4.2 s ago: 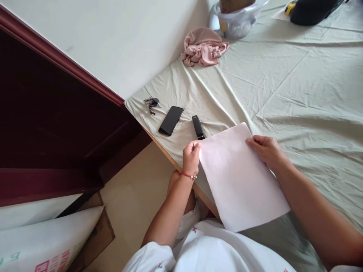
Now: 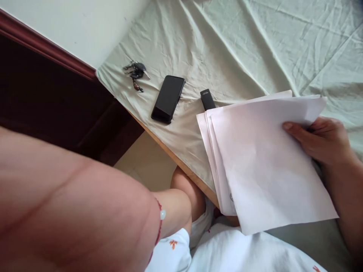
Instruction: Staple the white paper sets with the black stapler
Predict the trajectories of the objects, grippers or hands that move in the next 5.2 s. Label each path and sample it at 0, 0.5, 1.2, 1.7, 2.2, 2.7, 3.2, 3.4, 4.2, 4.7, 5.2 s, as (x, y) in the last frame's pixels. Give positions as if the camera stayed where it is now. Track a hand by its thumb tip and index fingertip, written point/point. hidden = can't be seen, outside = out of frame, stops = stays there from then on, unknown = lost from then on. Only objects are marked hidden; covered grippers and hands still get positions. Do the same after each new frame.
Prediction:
stack of white paper sheets: (267, 162) (265, 162) (263, 156) (257, 162) (253, 165) (252, 163) stops
right hand: (281, 128)/(285, 132) (282, 127)/(289, 134) (292, 124)/(294, 123) (286, 127)/(289, 123) (285, 127)/(288, 120) (286, 127)/(287, 121) (287, 125)/(288, 121) (286, 125)/(289, 123) (288, 122)/(291, 120) (290, 121)/(294, 119) (289, 119)/(291, 122)

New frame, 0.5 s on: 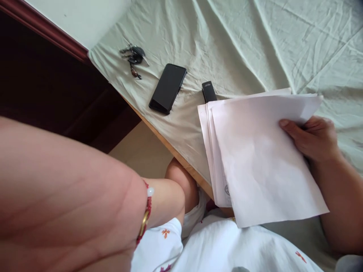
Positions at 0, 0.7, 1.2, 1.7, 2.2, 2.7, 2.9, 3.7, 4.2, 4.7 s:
stack of white paper sheets: (261, 157) (260, 151) (254, 155) (250, 158) (249, 156) stops
right hand: (279, 123)/(285, 131) (290, 121)/(291, 120) (283, 124)/(286, 120) (283, 123)/(285, 117) (284, 123)/(285, 117) (284, 122)/(285, 118) (284, 121)/(286, 120) (286, 118)/(289, 117) (288, 117)/(292, 116) (287, 116)/(289, 119)

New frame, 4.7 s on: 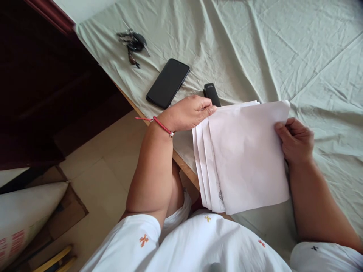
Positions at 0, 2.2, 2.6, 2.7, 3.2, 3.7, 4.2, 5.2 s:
stack of white paper sheets: (243, 156) (286, 127) (277, 116) (279, 126) (271, 108) (261, 142) (261, 165) (253, 159)
left hand: (216, 109)/(201, 115) (211, 121)/(213, 108) (204, 131)/(213, 115) (203, 131)/(214, 120) (216, 120)/(204, 123) (236, 130)/(210, 134) (219, 137)/(212, 138) (210, 98)/(213, 92)

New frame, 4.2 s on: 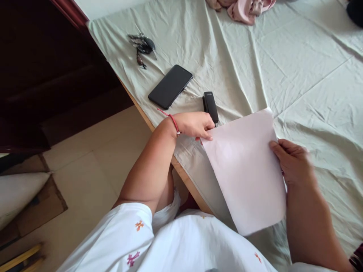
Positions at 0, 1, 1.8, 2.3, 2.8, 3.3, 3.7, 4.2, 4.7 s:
stack of white paper sheets: (247, 170) (242, 165) (241, 163) (243, 159) (246, 153) (240, 158) (239, 151) (239, 153) (236, 154)
left hand: (212, 141)/(206, 141) (208, 105)/(211, 100) (209, 117)/(216, 110) (211, 113)/(215, 103) (219, 96)/(212, 113) (216, 112)/(207, 111) (212, 110)/(209, 115) (216, 109)/(206, 115) (216, 108)/(204, 112)
right hand: (269, 143)/(269, 148) (262, 139)/(262, 140) (263, 139)/(262, 141) unknown

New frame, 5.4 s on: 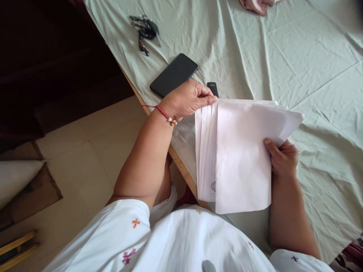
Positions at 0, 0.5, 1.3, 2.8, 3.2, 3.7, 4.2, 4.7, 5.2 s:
stack of white paper sheets: (238, 153) (238, 152) (236, 152) (237, 152) (236, 147) (235, 147) (245, 143) (241, 151) (233, 151)
left hand: (218, 100)/(206, 106) (222, 105)/(216, 109) (222, 111)/(212, 115) (227, 111)/(217, 115) (223, 107)/(215, 112) (218, 105)/(212, 109) (213, 107)/(214, 105) (213, 108)/(213, 106) (220, 111)/(216, 108)
right hand: (264, 141)/(266, 138) (263, 142)/(266, 139) (263, 142)/(266, 140) (261, 142)/(265, 140) (266, 141)/(265, 138) (269, 137)/(272, 137) (285, 137)/(290, 138) (275, 136)/(278, 137) (264, 138)/(271, 128)

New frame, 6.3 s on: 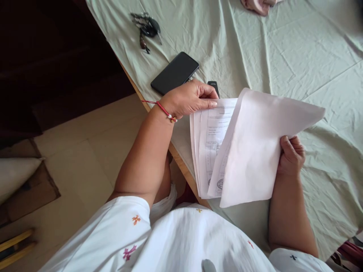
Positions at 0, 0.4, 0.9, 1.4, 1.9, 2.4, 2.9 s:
stack of white paper sheets: (243, 147) (235, 155) (235, 159) (235, 165) (236, 159) (236, 150) (240, 148)
left hand: (216, 106)/(217, 108) (226, 108)/(218, 110) (235, 116)/(223, 116) (236, 131)/(228, 125) (236, 118)/(224, 116) (218, 106)/(215, 103) (223, 101)/(214, 104)
right hand: (282, 137)/(282, 136) (270, 138)/(269, 136) (264, 142)/(267, 137) (264, 145)/(268, 136) (265, 142)/(269, 138) (271, 140)/(277, 134) (282, 143)/(288, 136)

